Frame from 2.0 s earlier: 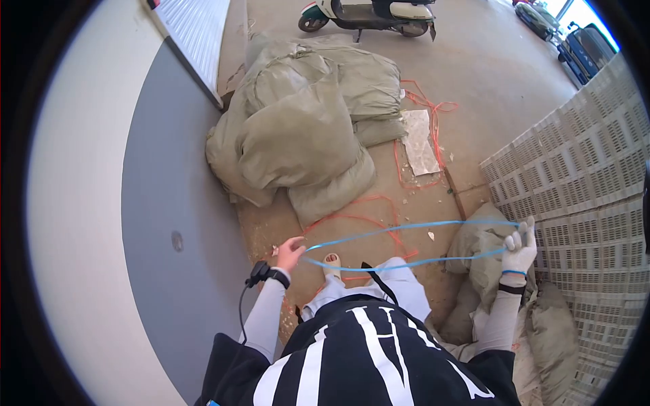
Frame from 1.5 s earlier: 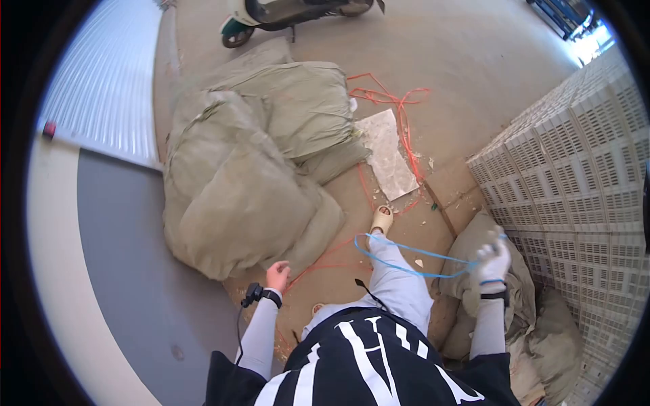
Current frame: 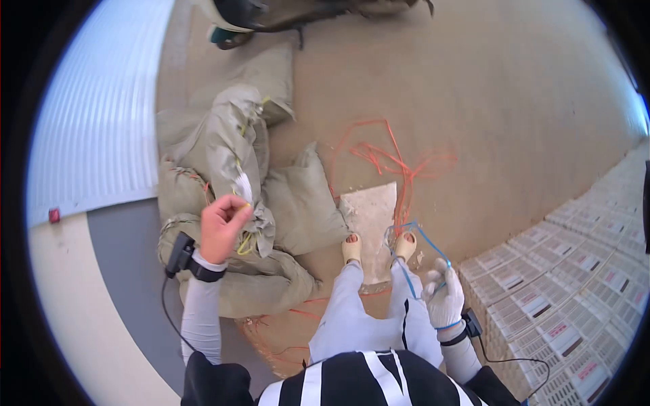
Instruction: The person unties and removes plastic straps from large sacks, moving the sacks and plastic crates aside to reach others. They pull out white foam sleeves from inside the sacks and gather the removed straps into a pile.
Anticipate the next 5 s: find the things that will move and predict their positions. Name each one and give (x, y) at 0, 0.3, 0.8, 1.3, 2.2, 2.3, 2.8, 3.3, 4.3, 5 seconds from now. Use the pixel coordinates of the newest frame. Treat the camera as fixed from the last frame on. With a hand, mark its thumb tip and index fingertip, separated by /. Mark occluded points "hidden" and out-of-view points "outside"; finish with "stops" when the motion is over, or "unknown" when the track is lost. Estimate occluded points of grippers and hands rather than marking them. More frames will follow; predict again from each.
blue plastic strap: (425, 244) (502, 310) (442, 286) (418, 302) (287, 324) (298, 358) outside (172, 350) (187, 261) (145, 292)
green woven sack with yellow ties: (236, 162) (155, 183) (268, 212) (271, 207) (277, 221) (286, 246) (192, 366) (173, 321) (157, 275) (172, 281)
green woven sack with green ties: (239, 274) (239, 274) (239, 274) (239, 274) (239, 274) (239, 274) (239, 274) (239, 274) (226, 257) (214, 276)
left hand: (256, 213)/(253, 213) (120, 344)/(113, 341) (304, 370)/(299, 358) (372, 335)/(373, 313) (180, 288)/(189, 291) (182, 310)/(193, 314) outside/(231, 383) (190, 371)/(197, 373) (180, 292)/(184, 286) (149, 301)/(147, 299)
right hand: (450, 271)/(440, 264) (454, 344)/(434, 307) (360, 322)/(346, 322) (400, 336)/(404, 286) (418, 363)/(419, 351) (449, 375)/(447, 373) outside (142, 314)/(145, 309) (180, 222)/(179, 221) (141, 288)/(142, 285)

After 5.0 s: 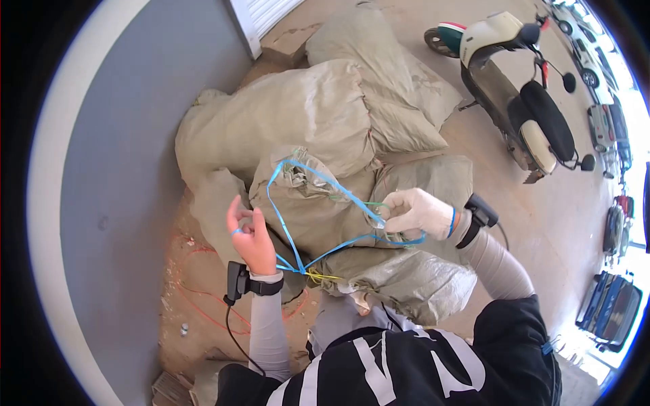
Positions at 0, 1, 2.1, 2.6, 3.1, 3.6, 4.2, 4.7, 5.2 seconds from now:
blue plastic strap: (320, 213) (398, 284) hidden outside (296, 298) (320, 275) (315, 282) (297, 314) (297, 316)
green woven sack with yellow ties: (416, 254) (471, 295) hidden outside (275, 267) (287, 244) (264, 265) (242, 323) (247, 295)
green woven sack with green ties: (300, 218) (330, 287) (298, 392) (282, 338) (266, 238) (266, 235) (261, 241) (247, 270) (225, 255)
green woven sack with red ties: (279, 117) (279, 117) (279, 117) (279, 117) (279, 117) (298, 129) (314, 153) (256, 188) (260, 211)
left hand: (262, 209)/(248, 197) (370, 268)/(373, 266) unknown
right hand: (382, 229)/(382, 223) (427, 293)/(428, 285) outside (400, 270)/(398, 262) (392, 130)/(392, 129) (366, 117)/(369, 112) (357, 156)/(358, 156) (323, 293)/(310, 290) (332, 301)/(334, 299)

